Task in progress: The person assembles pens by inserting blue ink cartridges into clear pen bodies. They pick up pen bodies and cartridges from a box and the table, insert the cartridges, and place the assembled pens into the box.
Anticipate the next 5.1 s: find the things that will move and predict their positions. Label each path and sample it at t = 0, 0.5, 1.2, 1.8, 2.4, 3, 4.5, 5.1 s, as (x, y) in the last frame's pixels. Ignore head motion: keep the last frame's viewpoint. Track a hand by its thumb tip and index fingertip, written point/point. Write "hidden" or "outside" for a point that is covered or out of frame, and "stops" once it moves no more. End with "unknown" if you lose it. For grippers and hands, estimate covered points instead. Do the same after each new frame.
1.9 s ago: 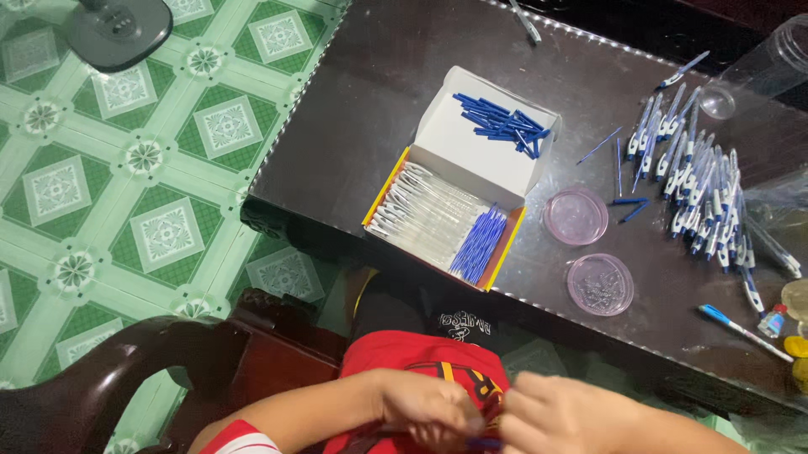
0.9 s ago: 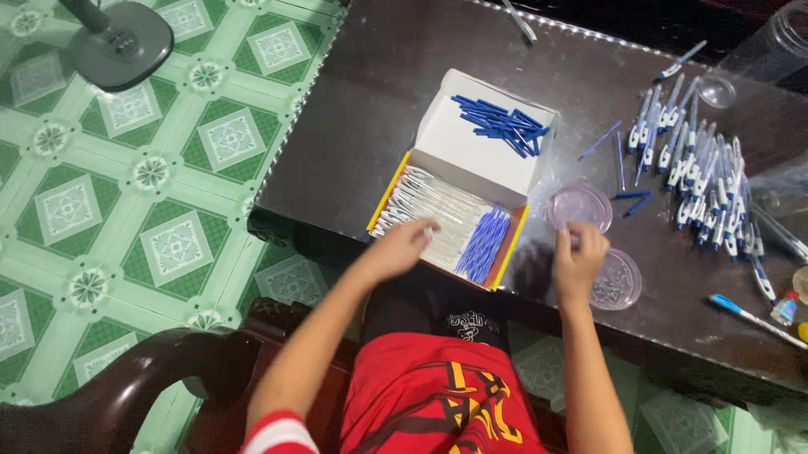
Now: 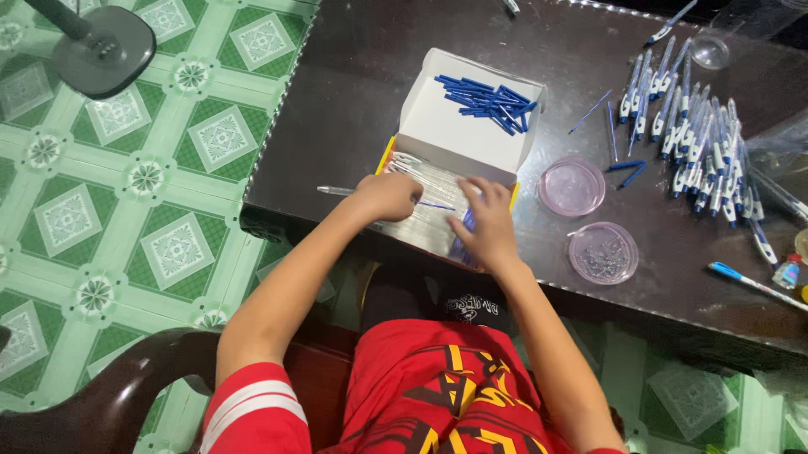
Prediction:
round pink plastic dish of springs: (602, 253) (602, 253) (602, 253) (602, 253) (605, 248) (600, 247) (554, 160) (575, 185)
clear pen body with white clip: (366, 195) (360, 224) (395, 240) (568, 236) (452, 138) (420, 165) hidden hidden
thin blue ink cartridge: (436, 206) (452, 212) (495, 208) hidden hidden hidden hidden hidden
left hand: (411, 201)/(416, 206) (410, 219)/(421, 215) (450, 232)/(459, 230) (592, 244)/(602, 238) (488, 147)/(488, 126) (393, 171)/(397, 154) (404, 186)/(410, 173) (407, 187)/(407, 165)
right hand: (453, 215)/(460, 184) (478, 203)/(473, 206) (525, 208)/(515, 203) (588, 318)/(577, 306) (579, 277)/(650, 244) (570, 263)/(647, 231) (519, 190)/(594, 133) (549, 205)/(620, 158)

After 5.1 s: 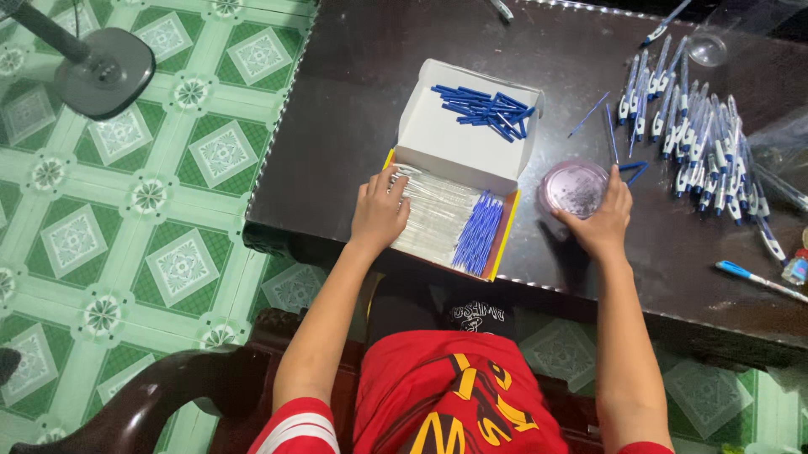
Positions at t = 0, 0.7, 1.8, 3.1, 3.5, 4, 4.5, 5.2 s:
clear pen body with white clip: hidden hidden (684, 194) (480, 318) (473, 332) (462, 347) (468, 335) (447, 313)
dark blue plastic pen tube: hidden hidden hidden hidden hidden (499, 342) (505, 329) (525, 162)
left hand: (407, 201)/(406, 179) (411, 195)/(407, 175) (418, 204)/(418, 188) (520, 323)/(515, 327) (503, 327)/(491, 339) (495, 329)/(483, 361) (493, 323)/(489, 338) (465, 293)/(463, 316)
right hand: (551, 213)/(619, 163) (658, 195)/(692, 178) (677, 222)/(674, 230) (546, 318)/(550, 342) (514, 332)/(513, 338) (504, 346)/(498, 341) (503, 329)/(521, 344) (533, 176)/(531, 167)

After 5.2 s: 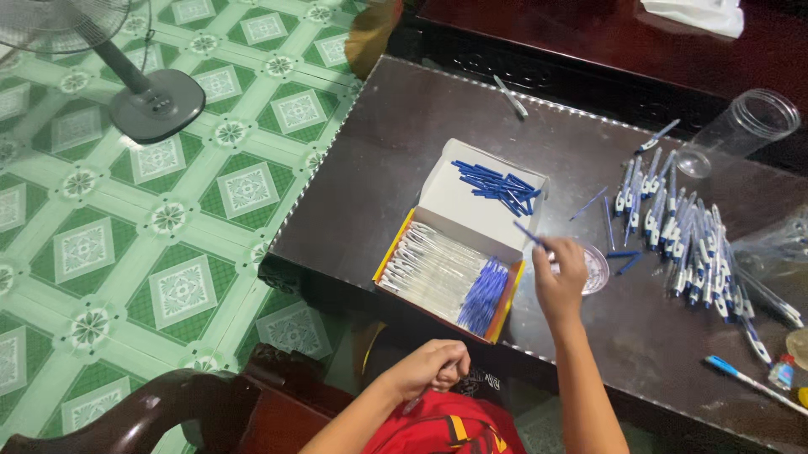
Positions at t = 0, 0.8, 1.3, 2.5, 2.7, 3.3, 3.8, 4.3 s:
clear pen body with white clip: (446, 366) (410, 358) (426, 367) (397, 334) (442, 291) (554, 257) (470, 243) (449, 231)
thin blue ink cartridge: hidden (419, 356) hidden (502, 276) hidden hidden hidden hidden
left hand: (465, 348)/(461, 371) (454, 356)/(445, 355) (457, 383)/(458, 376) (438, 311)/(443, 307) (493, 276)/(497, 274) (568, 265)/(577, 252) (498, 259)/(504, 248) (473, 243)/(478, 232)
right hand: (536, 249)/(534, 241) (461, 352)/(455, 350) (455, 364)/(454, 359) (503, 268)/(510, 261) (521, 278)/(533, 271) (559, 350)/(564, 339) stops

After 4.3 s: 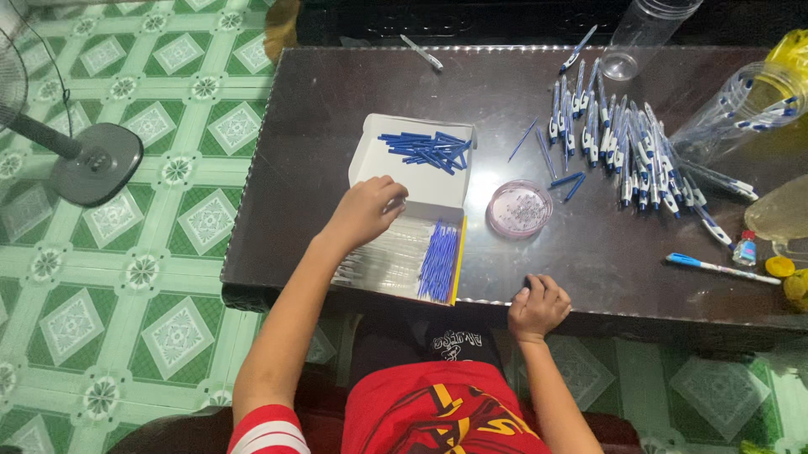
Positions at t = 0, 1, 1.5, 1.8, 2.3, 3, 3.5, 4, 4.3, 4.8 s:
clear pen body with white clip: hidden hidden hidden hidden hidden (623, 176) (624, 182) (618, 265) (465, 333) (444, 348)
left hand: (402, 212)/(404, 201) (351, 243)/(361, 231) (353, 244)/(365, 233) (353, 245)/(365, 234) (352, 244)/(363, 231) (352, 243)/(364, 230) (351, 239)/(360, 225) (435, 304)/(443, 293) (490, 346)/(504, 338) (480, 351)/(482, 337)
right hand: (525, 288)/(528, 277) (524, 288)/(528, 277) (526, 285)/(529, 278) (565, 245)/(584, 242) (597, 213)/(617, 204) (622, 193)/(633, 204) (637, 202)/(629, 219) (631, 310)/(605, 318) (528, 336)/(539, 359) (506, 336)/(513, 362)

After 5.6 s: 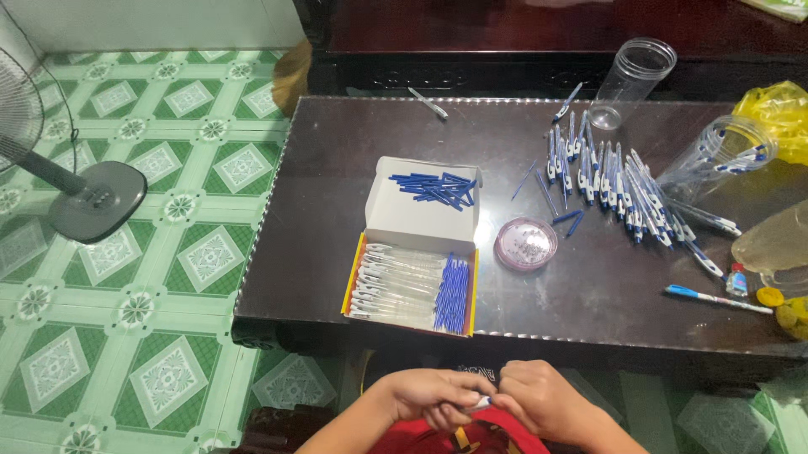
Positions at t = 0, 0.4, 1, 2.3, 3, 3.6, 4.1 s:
clear pen body with white clip: (460, 405) (432, 383) (426, 370) (414, 381) (439, 350) (440, 339) (437, 329)
dark blue plastic pen tube: (496, 400) (512, 319) hidden hidden hidden hidden hidden
thin blue ink cartridge: hidden (464, 365) (442, 345) (458, 277) hidden hidden hidden
left hand: (479, 402)/(490, 404) (445, 375)/(462, 379) (434, 357)/(450, 352) (423, 364)/(435, 360) (485, 346)/(490, 332) (473, 351)/(473, 345) (465, 339)/(469, 332)
right hand: (497, 396)/(518, 403) (528, 324)/(531, 326) (452, 251)/(460, 258) (456, 264)/(472, 268) (490, 329)/(471, 332) (483, 343)/(473, 341) (495, 336)/(491, 332)

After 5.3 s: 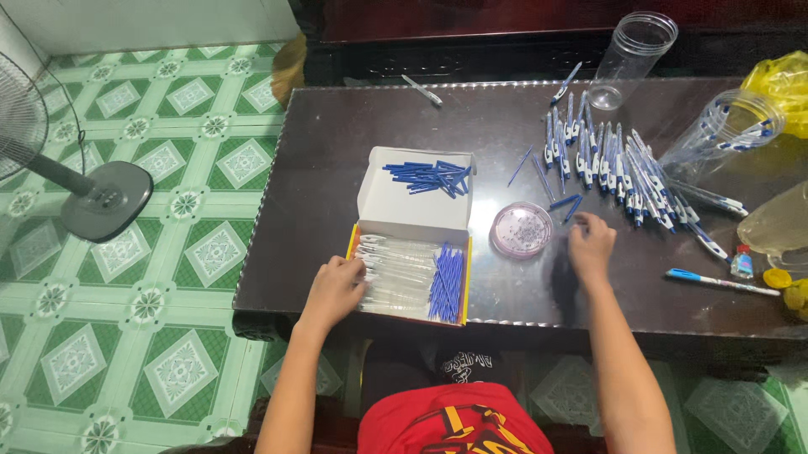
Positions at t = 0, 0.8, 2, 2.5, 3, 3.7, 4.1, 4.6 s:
clear pen body with white clip: hidden hidden (619, 234) (599, 291) (462, 352) (451, 368) (437, 372) (426, 373)
left hand: (362, 285)/(362, 280) (360, 294)/(362, 283) (360, 304)/(362, 296) (457, 359)/(465, 345) (490, 357)/(489, 342) (465, 361)/(457, 385) (451, 360)/(443, 390) (446, 362)/(435, 391)
right hand: (575, 226)/(574, 213) (617, 222)/(640, 209) (610, 253)/(618, 266) (614, 334)/(604, 338) (526, 356)/(531, 379) (497, 367)/(498, 370) (494, 367)/(492, 370) (471, 358)/(472, 364)

